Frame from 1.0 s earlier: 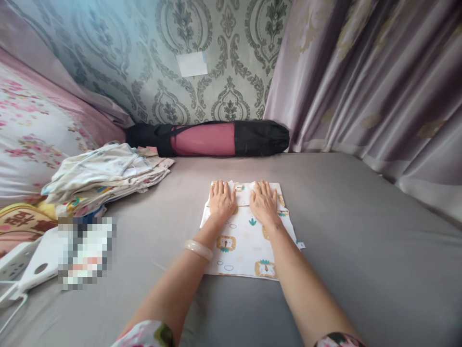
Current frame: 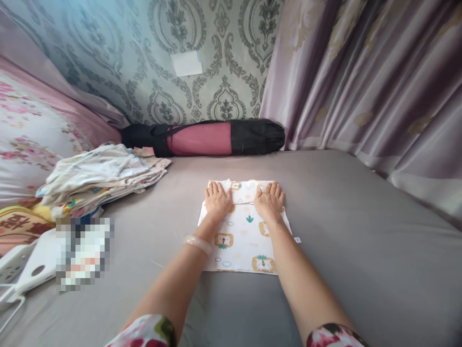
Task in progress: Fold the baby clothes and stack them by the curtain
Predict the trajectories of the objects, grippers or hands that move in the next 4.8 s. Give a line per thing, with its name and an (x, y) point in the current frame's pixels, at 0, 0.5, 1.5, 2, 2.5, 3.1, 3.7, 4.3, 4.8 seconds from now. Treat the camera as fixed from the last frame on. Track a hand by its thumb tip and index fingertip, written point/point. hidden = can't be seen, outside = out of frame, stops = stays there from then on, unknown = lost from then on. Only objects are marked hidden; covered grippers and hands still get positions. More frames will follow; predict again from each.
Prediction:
white lion-print baby shirt: (244, 224) (244, 224) (244, 224) (244, 224) (243, 221) (243, 246) (246, 217) stops
left hand: (229, 190)/(220, 184) (232, 213)/(228, 199) (225, 273)/(231, 261) (228, 264)/(224, 268) (196, 258)/(205, 254) (182, 282)/(191, 275) (203, 203)/(205, 200) (207, 198)/(206, 198) (204, 198)/(202, 197)
right hand: (261, 189)/(270, 184) (252, 210)/(254, 195) (270, 275)/(255, 264) (270, 275)/(262, 274) (303, 260)/(284, 257) (328, 296)/(304, 292) (288, 206)/(284, 203) (283, 200)/(282, 199) (284, 199)/(287, 196)

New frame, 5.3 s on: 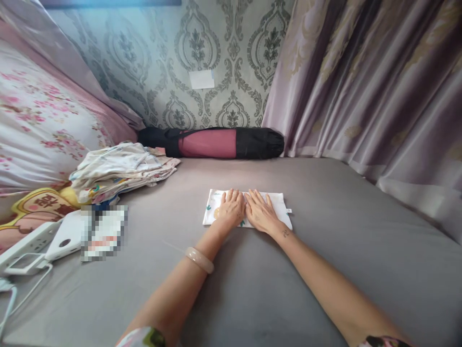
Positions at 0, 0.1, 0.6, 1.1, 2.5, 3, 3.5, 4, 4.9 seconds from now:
left hand: (244, 204)/(243, 194) (244, 205)/(242, 194) (244, 205)/(242, 196) (242, 205)/(235, 194) (222, 200)/(216, 193) (227, 198)/(220, 190) (231, 199)/(223, 191) (244, 207)/(240, 196) (192, 193)/(191, 189)
right hand: (247, 206)/(245, 195) (248, 207)/(244, 195) (247, 208)/(244, 197) (251, 207)/(250, 197) (269, 204)/(275, 195) (265, 203)/(273, 193) (262, 203)/(269, 193) (258, 205)/(263, 194) (236, 204)/(241, 194)

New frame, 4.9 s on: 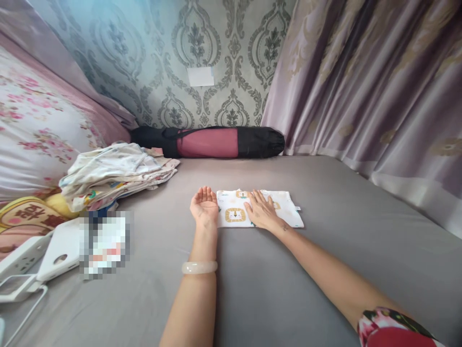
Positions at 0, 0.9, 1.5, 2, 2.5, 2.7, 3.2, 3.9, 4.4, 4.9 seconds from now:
left hand: (200, 195)/(200, 191) (190, 196)/(190, 192) (189, 196)/(190, 193) (185, 194)/(187, 191) (218, 186)/(221, 186) (244, 202)/(248, 194) (245, 205)/(247, 197) (248, 205)/(242, 195) (242, 202)/(232, 193) (242, 203)/(233, 196)
right hand: (246, 204)/(249, 194) (228, 203)/(232, 192) (216, 202)/(219, 191) (211, 208)/(213, 197) (232, 204)/(231, 191) (247, 204)/(244, 193) (248, 206)/(245, 195) (258, 203)/(257, 193) (263, 200)/(271, 192) (265, 201)/(270, 193)

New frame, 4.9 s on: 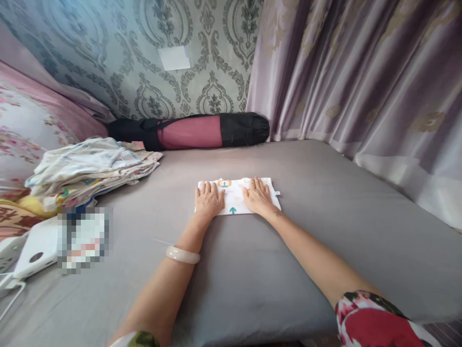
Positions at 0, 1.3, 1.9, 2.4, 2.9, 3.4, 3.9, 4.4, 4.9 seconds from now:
white lion-print baby shirt: (237, 197) (238, 197) (238, 197) (237, 195) (235, 179) (234, 176) (234, 190) stops
left hand: (223, 191)/(215, 185) (213, 184)/(212, 182) (213, 186)/(213, 183) (210, 181)/(212, 178) (205, 165)/(206, 166) (198, 171)/(207, 169) (200, 200)/(210, 200) (216, 191)/(218, 192) (233, 192)/(231, 182)
right hand: (245, 189)/(252, 180) (258, 182)/(256, 180) (260, 185)/(256, 183) (260, 179)/(259, 176) (271, 164)/(264, 163) (269, 169)/(261, 169) (273, 194)/(263, 197) (259, 193)/(251, 193) (237, 192)/(234, 181)

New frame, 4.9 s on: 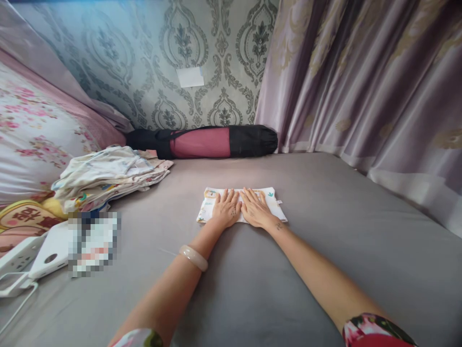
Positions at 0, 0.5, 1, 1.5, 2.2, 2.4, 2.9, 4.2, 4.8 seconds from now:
left hand: (240, 204)/(238, 194) (240, 199)/(238, 192) (240, 201)/(240, 193) (235, 201)/(232, 193) (224, 197)/(216, 191) (222, 195)/(216, 190) (215, 197)/(210, 190) (194, 185)/(199, 185) (185, 189)/(186, 187)
right hand: (244, 205)/(241, 193) (246, 200)/(243, 191) (247, 201)/(244, 191) (251, 201)/(251, 192) (259, 197)/(263, 190) (261, 195)/(265, 189) (265, 195)/(270, 189) (241, 199)/(245, 191) (226, 200)/(230, 192)

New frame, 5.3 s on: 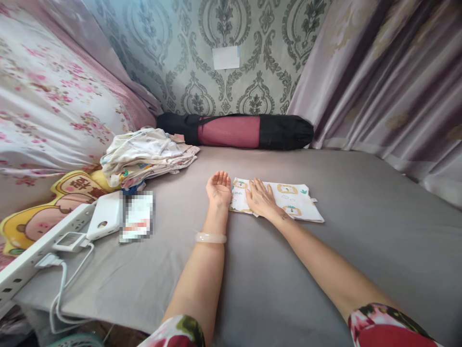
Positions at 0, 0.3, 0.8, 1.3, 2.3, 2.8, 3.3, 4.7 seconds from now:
left hand: (217, 177)/(219, 174) (216, 177)/(218, 175) (215, 177)/(216, 174) (215, 176)/(216, 174) (258, 194)/(263, 188) (264, 196)/(264, 191) (264, 197)/(264, 193) (272, 198)/(270, 189)
right hand: (248, 190)/(251, 182) (245, 191)/(248, 183) (234, 188)/(237, 179) (232, 188)/(235, 180) (267, 192)/(266, 184) (272, 190)/(271, 184) (286, 194)/(287, 187) (284, 197)/(282, 187)

